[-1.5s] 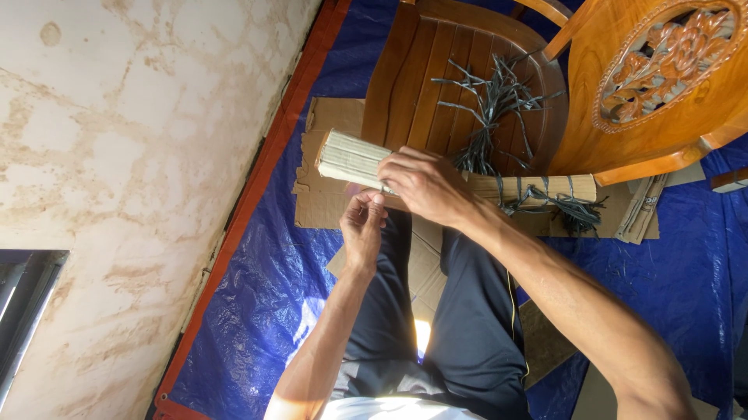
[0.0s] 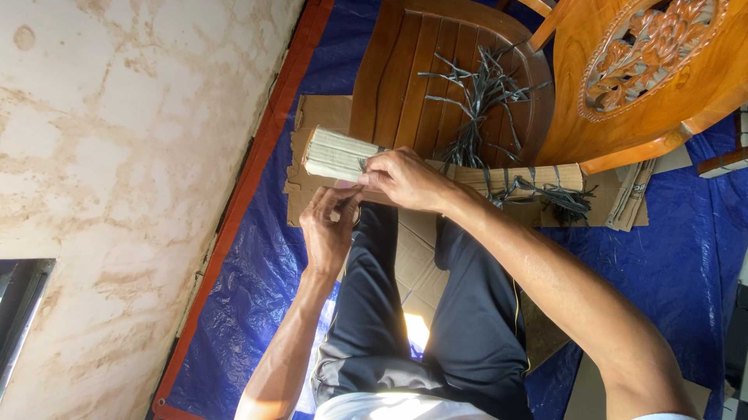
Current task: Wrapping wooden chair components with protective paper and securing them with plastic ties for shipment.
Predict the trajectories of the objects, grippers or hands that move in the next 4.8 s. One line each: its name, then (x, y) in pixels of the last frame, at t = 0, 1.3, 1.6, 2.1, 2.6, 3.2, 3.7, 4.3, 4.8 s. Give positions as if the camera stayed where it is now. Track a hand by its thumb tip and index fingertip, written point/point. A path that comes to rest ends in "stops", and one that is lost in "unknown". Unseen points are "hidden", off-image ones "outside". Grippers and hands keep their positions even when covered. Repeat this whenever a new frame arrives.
grey plastic tie strand: (363, 171) (369, 189) (363, 187) (370, 169) (370, 169) (370, 170) (363, 179) (365, 174) (381, 162)
left hand: (362, 197)/(357, 190) (366, 193)/(354, 171) (367, 190)/(354, 173) (357, 189)/(362, 174) (361, 187)/(364, 177) (359, 190)/(358, 180) (353, 189)/(353, 179) stops
right hand: (362, 180)/(369, 187) (374, 191)/(368, 182) (378, 183)/(367, 173) (375, 182)/(373, 175) (373, 184)/(373, 179) (376, 182)/(369, 179) (372, 174)/(375, 166) (378, 164)/(380, 158) (465, 90)/(465, 82)

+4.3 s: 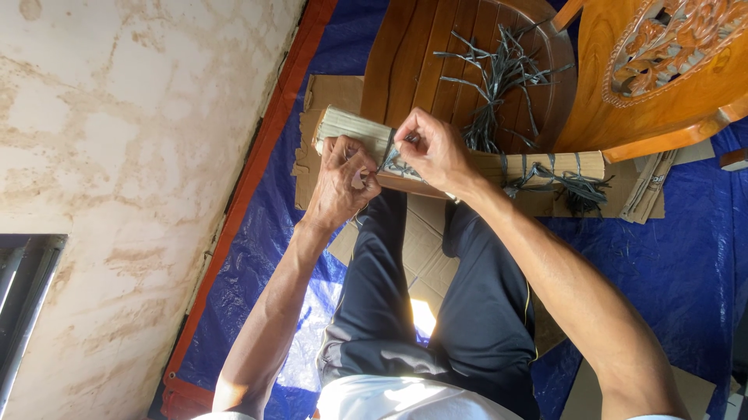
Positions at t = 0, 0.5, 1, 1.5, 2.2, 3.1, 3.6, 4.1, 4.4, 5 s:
bunch of grey plastic ties: (493, 92) (493, 92) (499, 96) (491, 51) (481, 66) (482, 64) (483, 67) (490, 69) (499, 77) (501, 85)
grey plastic tie strand: (385, 156) (405, 134) stops
grey plastic tie strand: hidden hidden hidden hidden hidden hidden (406, 58) (403, 56) (394, 64) (396, 72)
left hand: (369, 178)/(371, 169) (372, 183)/(370, 167) (377, 186)/(375, 170) (396, 89)/(401, 65) (394, 79)/(397, 59) (403, 72)/(406, 69) (386, 52)/(388, 61) (363, 46)/(369, 53) (345, 43)/(352, 50) (347, 46)/(354, 52)
right hand: (397, 147)/(400, 141) (491, 74)/(492, 65) (478, 124)/(485, 116) (497, 90)/(505, 67) (479, 94)/(476, 78) (482, 89)/(480, 72) (495, 84)/(489, 71) (505, 90)/(501, 76) (510, 100)/(508, 87) (506, 98)/(523, 70)

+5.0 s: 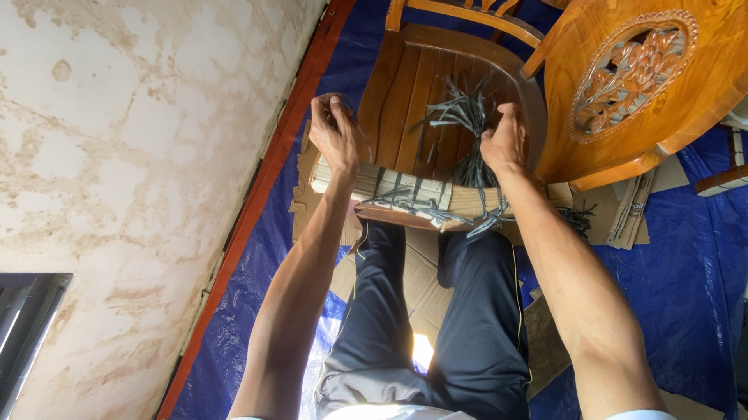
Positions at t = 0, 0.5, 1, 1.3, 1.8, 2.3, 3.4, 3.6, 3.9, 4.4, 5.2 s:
bunch of grey plastic ties: (477, 126) (476, 125) (476, 125) (476, 124) (474, 123) (473, 123) (460, 110) stops
grey plastic tie strand: (379, 117) (378, 119) (378, 119) (377, 119) (376, 118) (378, 118) (380, 114) (374, 118) (372, 115) (381, 89) (376, 156)
left hand: (332, 96)/(339, 100) (335, 95)/(342, 99) (335, 96)/(342, 100) (335, 95)/(343, 100) (334, 95)/(342, 100) (335, 95)/(344, 101) (355, 116)/(358, 110) (358, 117)/(361, 108) (356, 99)/(361, 96) (301, 117)/(295, 102) (359, 189)/(359, 184)
right hand: (488, 131)/(503, 106) (485, 131)/(494, 113) (483, 131)/(491, 117) (484, 131)/(489, 118) (483, 131)/(488, 119) (484, 131)/(486, 120) (420, 103)/(415, 104) (419, 95)/(407, 85) (393, 140)/(368, 110) (408, 99)/(407, 107) (375, 168)/(369, 166)

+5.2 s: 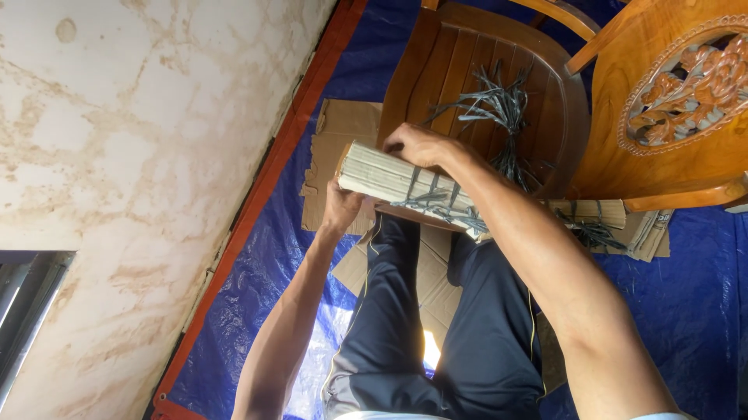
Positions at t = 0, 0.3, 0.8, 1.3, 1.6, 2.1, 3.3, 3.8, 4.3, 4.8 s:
grey plastic tie strand: (392, 149) (398, 144) (361, 196) (358, 189) (362, 187) (369, 179) (367, 180) (372, 167) (374, 171) (378, 161)
left hand: (371, 183)/(371, 177) (363, 178)/(362, 178) (358, 212)/(357, 217) (349, 202)/(340, 209) (357, 201)/(348, 203) (370, 205)/(362, 199) (368, 190)/(368, 170) (361, 182)/(370, 167) (364, 180)/(363, 178) (360, 182)/(359, 189)
right hand: (390, 161)/(384, 159) (389, 158)/(386, 155) (389, 130)/(386, 133) (405, 128)/(388, 125) (401, 139)/(390, 134) (383, 173)/(374, 170) (374, 190)/(376, 187) (381, 178)/(371, 173) (381, 174)/(377, 174) (395, 160)/(395, 156)

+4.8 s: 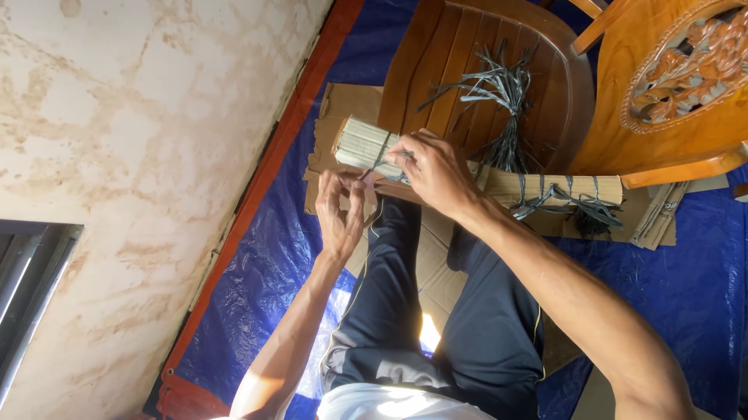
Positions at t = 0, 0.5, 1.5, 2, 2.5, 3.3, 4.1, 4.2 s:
grey plastic tie strand: (376, 161) (378, 162) (365, 160) (361, 165) (366, 164) (367, 170) (367, 179) (365, 179)
left hand: (360, 182)/(359, 188) (349, 181)/(354, 189) (350, 183)/(355, 191) (364, 185)/(358, 190) (361, 169)/(351, 167) (359, 186)/(357, 164) (363, 184)/(345, 162) (362, 183)/(341, 162)
right hand: (392, 160)/(393, 156) (382, 142)/(388, 151) (370, 171)/(370, 173) (362, 172)/(360, 169) (365, 177)/(360, 176) (359, 182)/(365, 183) (371, 185)/(363, 177) (376, 178)/(363, 169)

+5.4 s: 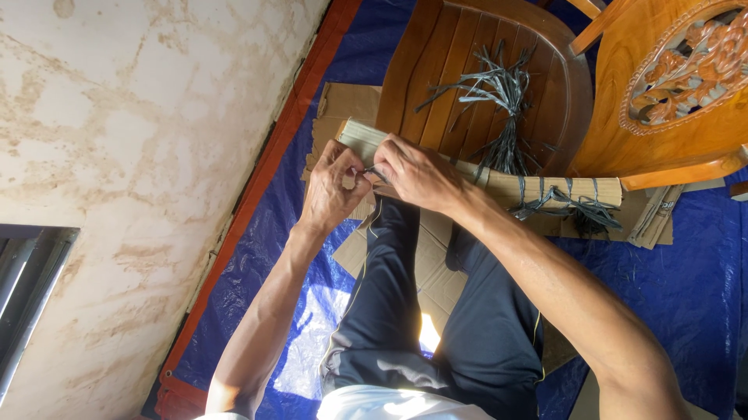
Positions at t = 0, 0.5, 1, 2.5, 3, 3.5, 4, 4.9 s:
bunch of grey plastic ties: (512, 107) (512, 107) (502, 131) (501, 97) (494, 92) (486, 91) (484, 95) (527, 102)
grey plastic tie strand: (369, 171) (393, 178) stops
grey plastic tie strand: hidden hidden hidden (416, 98) (414, 95) (405, 103) (388, 100) (404, 82)
left hand: (361, 176)/(357, 171) (354, 172)/(350, 160) (370, 141)/(359, 138) (420, 111)/(420, 105) (405, 99)/(413, 87) (400, 103)/(393, 89) (378, 82)/(373, 87) (392, 86)/(390, 87)
right hand: (378, 167)/(384, 165) (435, 114)/(443, 104) (480, 147)/(488, 143) (495, 102)/(495, 104) (491, 102)/(491, 103) (489, 97)/(490, 99) (496, 103)/(499, 100) (410, 90)/(400, 70)

